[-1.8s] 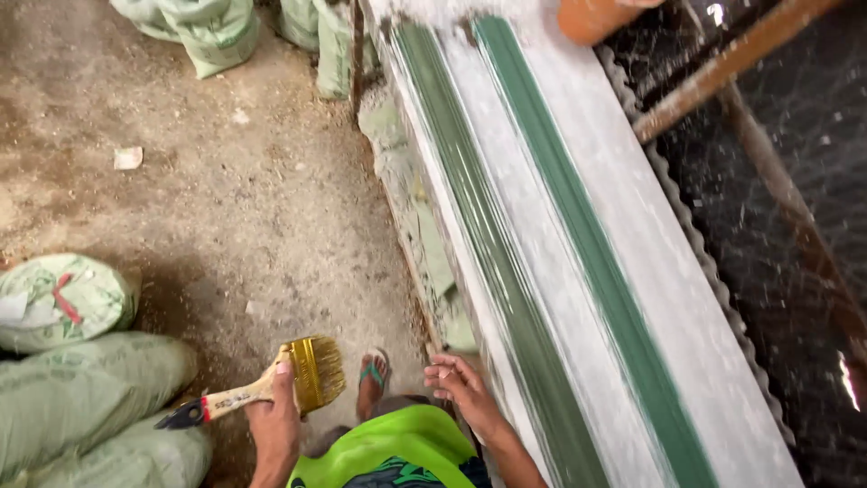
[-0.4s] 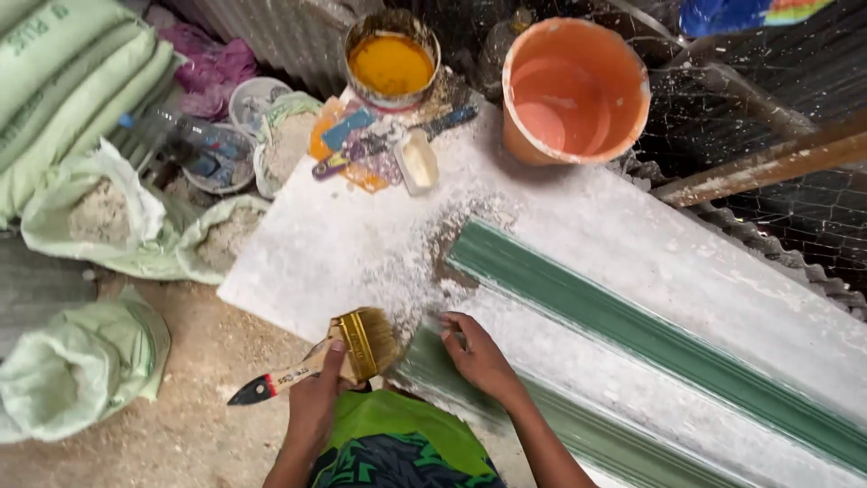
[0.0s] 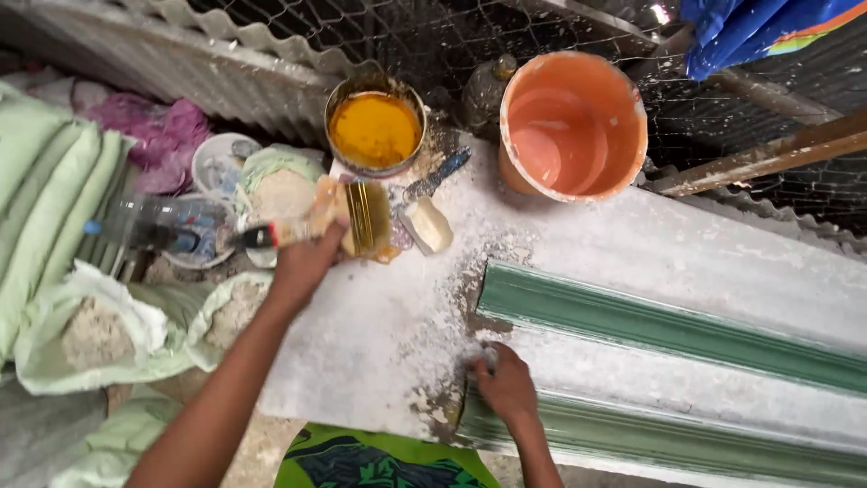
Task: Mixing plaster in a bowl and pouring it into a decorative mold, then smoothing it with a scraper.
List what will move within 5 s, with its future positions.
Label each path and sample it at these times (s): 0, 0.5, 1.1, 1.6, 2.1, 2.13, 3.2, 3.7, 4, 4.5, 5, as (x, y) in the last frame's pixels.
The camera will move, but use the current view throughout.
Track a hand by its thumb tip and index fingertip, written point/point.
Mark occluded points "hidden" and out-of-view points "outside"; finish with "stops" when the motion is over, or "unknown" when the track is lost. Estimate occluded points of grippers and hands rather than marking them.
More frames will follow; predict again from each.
wide paintbrush with wooden handle: (322, 228) (376, 111) (324, 98) (579, 315) (486, 296) (483, 297) (794, 366) outside outside outside outside
left hand: (345, 219)/(348, 255) (375, 121)/(370, 110) (337, 108)/(325, 105) (570, 321)/(582, 311) (490, 303)/(483, 296) (480, 302)/(478, 294) (792, 372)/(775, 358) outside outside outside outside
right hand: (476, 358)/(488, 345) (500, 345)/(542, 346) (500, 338)/(529, 342) (560, 346)/(606, 358) (555, 345)/(603, 356) (556, 346)/(603, 356) (793, 433)/(795, 418) outside outside outside outside

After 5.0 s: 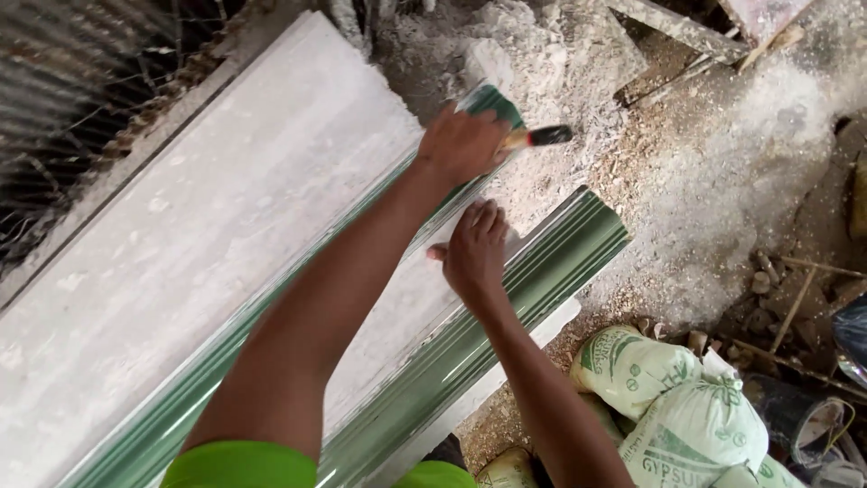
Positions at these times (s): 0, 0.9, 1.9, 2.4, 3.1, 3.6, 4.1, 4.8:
wide paintbrush with wooden handle: (518, 140) (337, 223) outside outside outside outside outside outside
left hand: (507, 151)/(496, 134) (339, 231)/(332, 201) outside outside outside outside outside outside
right hand: (425, 251)/(477, 203) (416, 248)/(471, 204) outside outside outside outside outside outside

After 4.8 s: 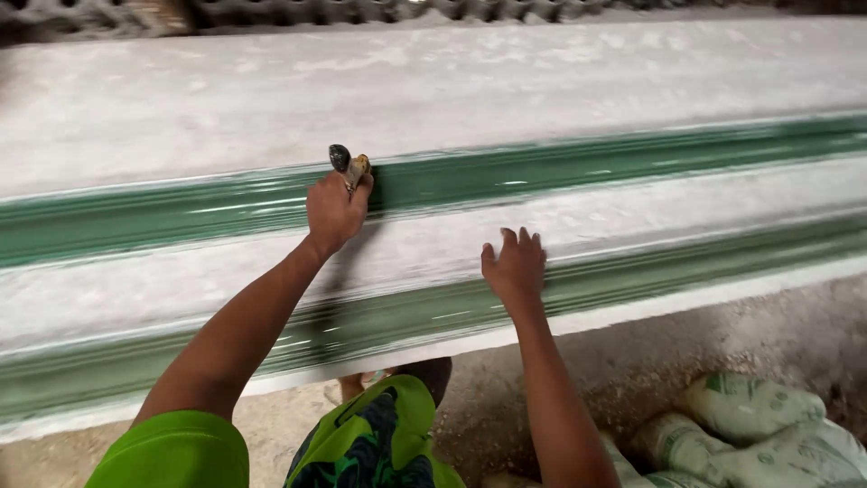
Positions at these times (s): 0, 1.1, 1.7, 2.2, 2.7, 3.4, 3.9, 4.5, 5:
wide paintbrush with wooden handle: (354, 169) (789, 122) outside outside (727, 143) (411, 168) (147, 223) outside outside
left hand: (369, 180)/(356, 199) (800, 132)/(779, 139) outside outside (736, 150)/(717, 133) (419, 178)/(399, 161) (157, 232)/(127, 214) outside outside
right hand: (483, 249)/(500, 233) outside (853, 184)/outside (866, 182)/outside (857, 178)/outside (507, 245)/(519, 221) (419, 252)/(448, 258) (46, 340)/(69, 330) outside

